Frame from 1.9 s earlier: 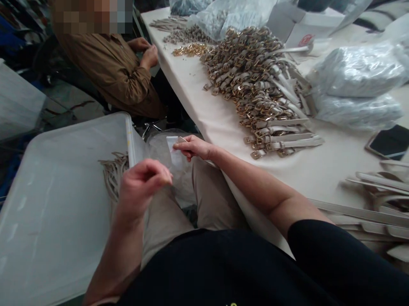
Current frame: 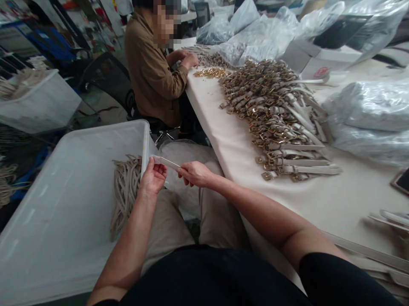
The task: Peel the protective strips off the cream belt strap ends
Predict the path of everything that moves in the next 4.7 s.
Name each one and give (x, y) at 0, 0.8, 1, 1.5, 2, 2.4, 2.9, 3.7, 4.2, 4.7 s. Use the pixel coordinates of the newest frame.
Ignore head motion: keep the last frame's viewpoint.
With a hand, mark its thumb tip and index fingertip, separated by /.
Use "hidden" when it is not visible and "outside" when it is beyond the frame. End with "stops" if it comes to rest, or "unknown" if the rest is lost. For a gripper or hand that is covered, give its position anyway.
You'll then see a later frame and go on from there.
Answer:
cream belt strap: (174, 165) (177, 167) (176, 167) (158, 166) (137, 193) (157, 193) (161, 199) (161, 206) (150, 242) (186, 232)
translucent protective sleeve: (157, 162) (158, 165) (161, 163) (128, 162) (79, 201) (138, 197) (150, 199) (156, 204) (150, 242) (186, 232)
left hand: (151, 157)/(154, 159) (159, 160)/(157, 165) (172, 165)/(170, 169) (141, 164)/(139, 168) (113, 193)/(111, 198) (140, 193)/(139, 194) (142, 192)/(142, 192) (143, 193)/(149, 188) (128, 175)/(131, 170) (178, 186)/(182, 181)
right hand: (177, 170)/(180, 179) (179, 173)/(174, 169) (178, 171)/(171, 161) (166, 173)/(160, 160) (162, 195)/(150, 186) (172, 196)/(163, 188) (177, 206)/(168, 212) (163, 202)/(169, 203) (166, 190)/(162, 190) (176, 157)/(172, 159)

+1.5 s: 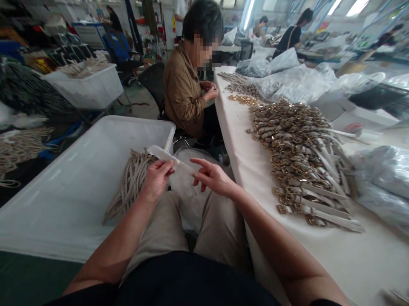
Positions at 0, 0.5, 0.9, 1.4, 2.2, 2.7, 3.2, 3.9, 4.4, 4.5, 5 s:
cream belt strap: (185, 167) (161, 185) (176, 191) (184, 197) (174, 204) (160, 233) (193, 236) (198, 200) hidden hidden hidden
translucent protective sleeve: (164, 156) (114, 175) (159, 188) (174, 193) (170, 201) (160, 233) (193, 236) (197, 203) hidden hidden hidden
left hand: (174, 161)/(169, 164) (141, 178)/(136, 182) (161, 185)/(158, 186) (163, 185)/(161, 186) (158, 187)/(165, 184) (156, 166)/(158, 163) (197, 191)/(198, 187) (197, 212)/(196, 216) unknown
right hand: (192, 176)/(187, 162) (183, 194)/(173, 182) (191, 198)/(183, 187) (208, 206)/(196, 209) (181, 201)/(184, 203) (190, 191)/(182, 189) (203, 164)/(197, 165) (217, 157)/(214, 160) (224, 154)/(222, 155) (226, 153)/(224, 154) (220, 157)/(217, 157)

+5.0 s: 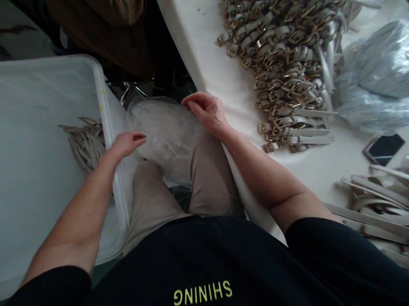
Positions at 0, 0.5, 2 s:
left hand: (145, 140)/(144, 139) (175, 157)/(178, 156) unknown
right hand: (185, 101)/(181, 103) (184, 103)/(178, 104) (167, 121)/(166, 134)

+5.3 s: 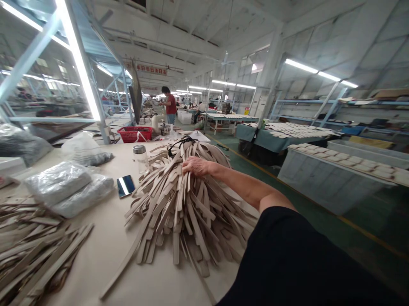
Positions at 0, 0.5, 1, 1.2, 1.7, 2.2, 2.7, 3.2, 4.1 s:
bunch of cream belt straps: (189, 170) (171, 172) outside outside outside outside hidden hidden hidden
right hand: (191, 174)/(185, 175) (164, 176)/(166, 174) outside outside outside unknown

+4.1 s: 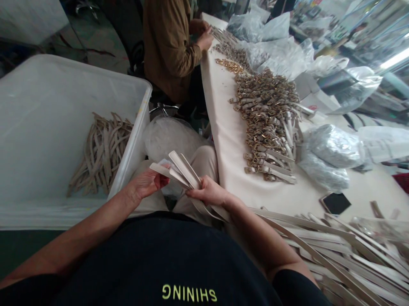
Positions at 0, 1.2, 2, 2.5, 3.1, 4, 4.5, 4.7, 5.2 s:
translucent protective sleeve: (164, 165) outside (116, 154) (107, 159) (106, 168) (121, 163) (145, 164) (149, 166) (144, 164)
bunch of cream belt straps: (198, 187) (157, 159) (175, 172) (173, 173) (174, 176) (182, 171) (199, 164) (201, 172) (190, 175)
cream belt strap: (178, 176) (12, 107) (144, 164) (131, 162) (135, 172) (148, 167) (166, 172) (167, 172) (154, 166)
left hand: (169, 167)/(168, 165) (81, 131)/(65, 124) (138, 165)/(131, 163) (127, 163)/(121, 163) (139, 175)/(138, 171) (144, 165)/(136, 168) (148, 166)/(145, 161) (145, 165)/(142, 161) (166, 176)/(164, 172)
right hand: (186, 196)/(193, 197) (137, 168)/(144, 172) (157, 181)/(165, 183) (154, 180)/(165, 184) (158, 182)/(166, 183) (164, 176)/(169, 180) (182, 160)/(179, 160) (179, 176)/(177, 170) (168, 178)/(169, 176)

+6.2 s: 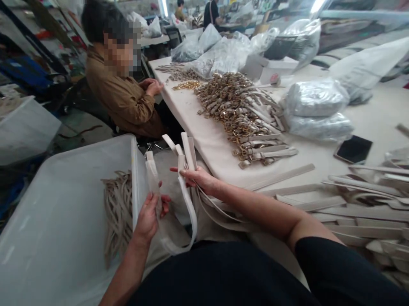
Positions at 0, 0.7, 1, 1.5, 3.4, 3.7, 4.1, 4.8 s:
translucent protective sleeve: (179, 247) (190, 230) (181, 210) (166, 223) hidden hidden hidden hidden
bunch of cream belt straps: (193, 174) (192, 174) (189, 177) (189, 177) (202, 165) (200, 164) (197, 163) (195, 172)
cream belt strap: (179, 247) (190, 230) (181, 210) (166, 223) hidden hidden hidden hidden
translucent protective sleeve: hidden hidden hidden hidden hidden hidden (168, 179) (173, 199)
left hand: (160, 192)/(161, 184) (184, 186)/(184, 183) (187, 185)/(185, 187) (181, 185)/(184, 191) (166, 185)/(164, 189) unknown
right hand: (178, 172)/(171, 172) (176, 174)/(181, 176) (175, 178)/(183, 180) (176, 181)/(184, 184) (189, 158)/(189, 154) (190, 161)/(188, 154) (188, 161)/(188, 159) (178, 174)/(174, 174)

